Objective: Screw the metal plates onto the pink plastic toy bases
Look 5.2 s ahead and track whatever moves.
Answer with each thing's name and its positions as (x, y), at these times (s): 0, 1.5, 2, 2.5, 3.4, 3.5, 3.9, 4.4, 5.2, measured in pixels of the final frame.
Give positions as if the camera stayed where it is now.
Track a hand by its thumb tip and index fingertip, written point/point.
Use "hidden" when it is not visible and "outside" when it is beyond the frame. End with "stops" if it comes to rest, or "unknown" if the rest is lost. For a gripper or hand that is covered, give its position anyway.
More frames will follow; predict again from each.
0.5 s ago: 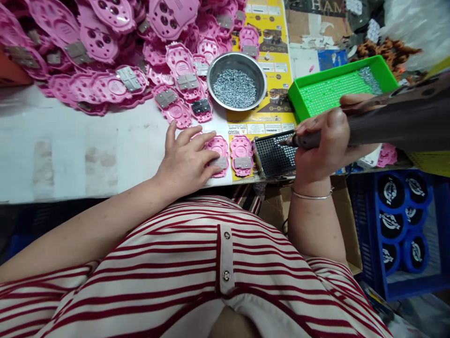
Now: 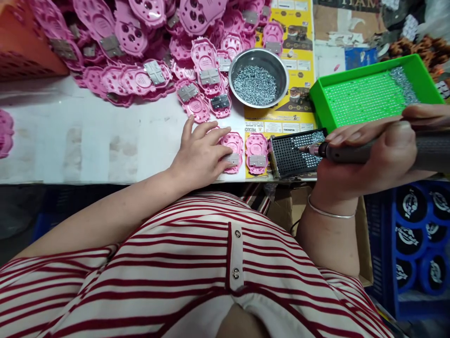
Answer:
electric screwdriver: (394, 150) (330, 118) (327, 112) (352, 125) (414, 114) (418, 116) (389, 160) (360, 178) (347, 181)
left hand: (232, 158)/(231, 154) (237, 159)/(236, 158) (237, 159)/(237, 157) (237, 159)/(237, 158) (235, 161)/(234, 158) (236, 163)/(234, 159) (257, 171)/(259, 149) (252, 167)/(248, 167) (252, 169)/(244, 168)
right hand: (395, 122)/(406, 114) (269, 121)/(267, 107) (264, 114)/(261, 102) (281, 122)/(286, 107) (365, 97)/(374, 93) (379, 92)/(382, 91) (448, 121)/(433, 108) unknown

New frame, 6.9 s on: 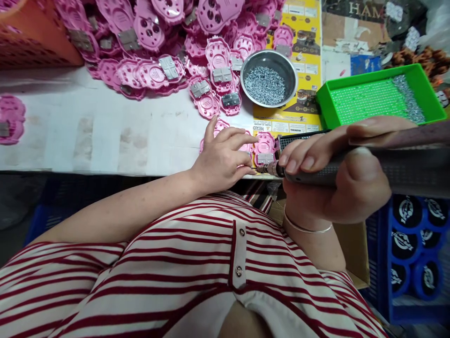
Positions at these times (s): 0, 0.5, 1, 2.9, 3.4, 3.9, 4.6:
electric screwdriver: (359, 167) (339, 153) (332, 146) (328, 145) (327, 132) (327, 141) (325, 166)
left hand: (255, 167)/(248, 168) (244, 164)/(239, 165) (245, 164)/(239, 165) (243, 165)/(240, 167) (242, 162)/(240, 167) (244, 163)/(238, 165) (246, 168)/(238, 166)
right hand: (346, 145)/(334, 166) (291, 143)/(288, 142) (283, 142)/(281, 127) (280, 138)/(291, 120) (267, 129)/(262, 120) unknown

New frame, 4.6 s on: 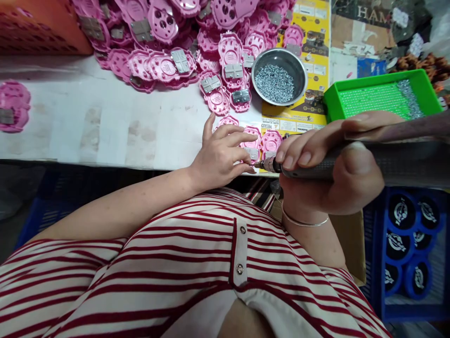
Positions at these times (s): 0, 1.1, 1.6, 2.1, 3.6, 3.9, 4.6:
electric screwdriver: (359, 160) (334, 135) (339, 138) (345, 141) hidden (331, 121) (336, 147)
left hand: (255, 165)/(246, 163) (248, 162)/(241, 162) (247, 160)/(241, 161) (250, 160)/(242, 161) (250, 163)/(248, 149) (250, 164)/(248, 149) (255, 165)/(245, 157)
right hand: (346, 147)/(335, 165) (287, 125)/(299, 112) unknown

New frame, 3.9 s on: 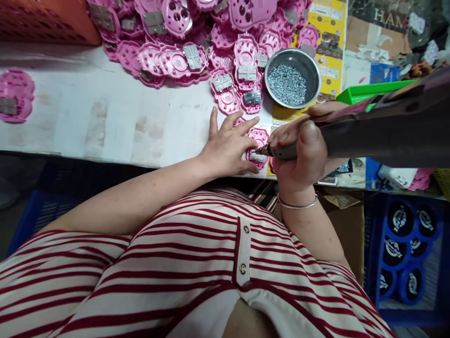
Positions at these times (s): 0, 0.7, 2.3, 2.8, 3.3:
electric screwdriver: (355, 131) (370, 163) hidden (373, 150) (374, 140)
left hand: (258, 167)/(256, 152) (263, 168)/(253, 160) (257, 166)/(255, 153) stops
right hand: (304, 125)/(307, 111) (368, 135)/(345, 155) unknown

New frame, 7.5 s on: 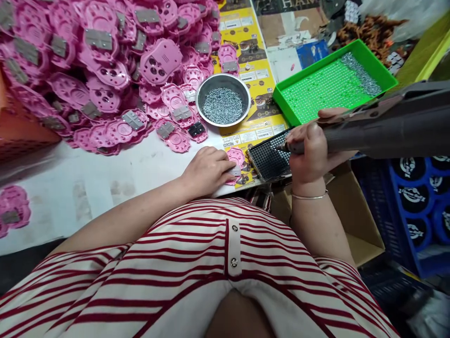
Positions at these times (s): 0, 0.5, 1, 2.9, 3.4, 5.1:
electric screwdriver: (366, 134) (357, 129) (345, 164) (336, 157) (363, 134) (321, 170)
left hand: (233, 173)/(233, 166) (232, 176)/(233, 167) (239, 172)/(236, 164) (238, 170)/(238, 167) (240, 172)/(239, 167) (240, 181)/(239, 162)
right hand: (310, 124)/(317, 114) (307, 121)/(314, 114) (317, 145)/(324, 131) (286, 151)/(299, 127) (312, 124)/(319, 113) (256, 167)/(252, 152)

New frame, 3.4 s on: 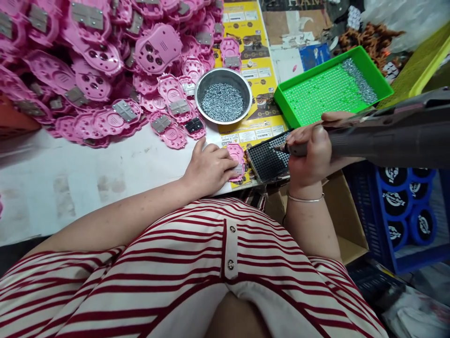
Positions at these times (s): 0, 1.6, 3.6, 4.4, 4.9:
electric screwdriver: (366, 141) (323, 175) hidden (361, 147) (315, 199)
left hand: (237, 171)/(236, 167) (237, 181)/(237, 161) (236, 177)/(236, 162) (236, 182)/(235, 162) (242, 179)/(238, 176)
right hand: (315, 127)/(323, 117) (257, 169)/(252, 153) unknown

